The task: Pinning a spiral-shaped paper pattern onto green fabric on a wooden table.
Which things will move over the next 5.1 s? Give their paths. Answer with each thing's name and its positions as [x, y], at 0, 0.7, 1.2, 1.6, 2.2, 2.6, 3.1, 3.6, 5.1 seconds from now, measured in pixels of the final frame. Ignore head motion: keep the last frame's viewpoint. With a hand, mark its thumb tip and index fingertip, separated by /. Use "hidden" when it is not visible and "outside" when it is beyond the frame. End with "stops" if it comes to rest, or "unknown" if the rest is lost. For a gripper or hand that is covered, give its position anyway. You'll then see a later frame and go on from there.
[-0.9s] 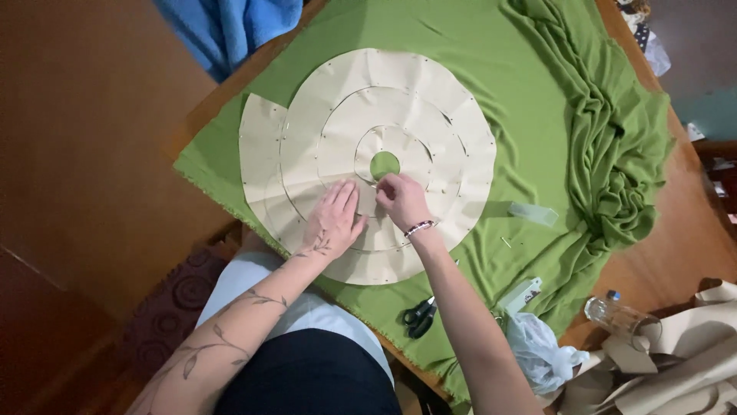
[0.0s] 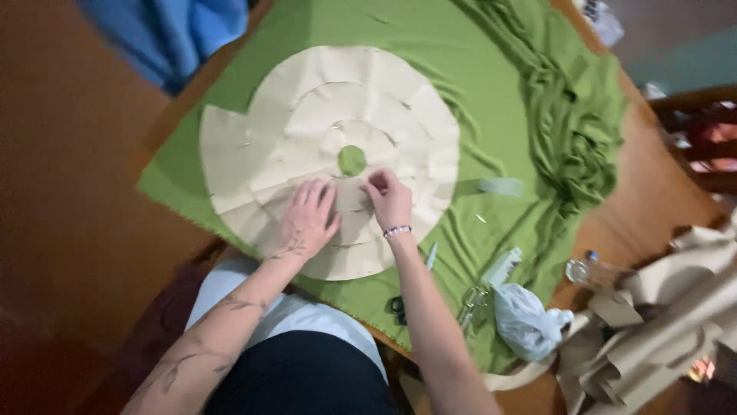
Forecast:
small sewing pin: [481, 218] [466, 237] [442, 234] [313, 136] [312, 149] [312, 149] [314, 148] [317, 144] hidden
left hand: [338, 215]/[333, 186] [304, 232]/[302, 212] [297, 161]/[302, 148] [300, 153]/[311, 132] [300, 155]/[312, 134] [301, 154]/[311, 133] [303, 156]/[313, 139] [293, 156]/[313, 139] [301, 113]/[310, 108]
right hand: [364, 186]/[369, 181] [463, 237]/[473, 233] [439, 236]/[445, 232] [314, 149]/[316, 145] [310, 159]/[312, 155] [311, 157]/[312, 155] [314, 155]/[316, 152] [371, 199]/[374, 202] [476, 246]/[479, 242]

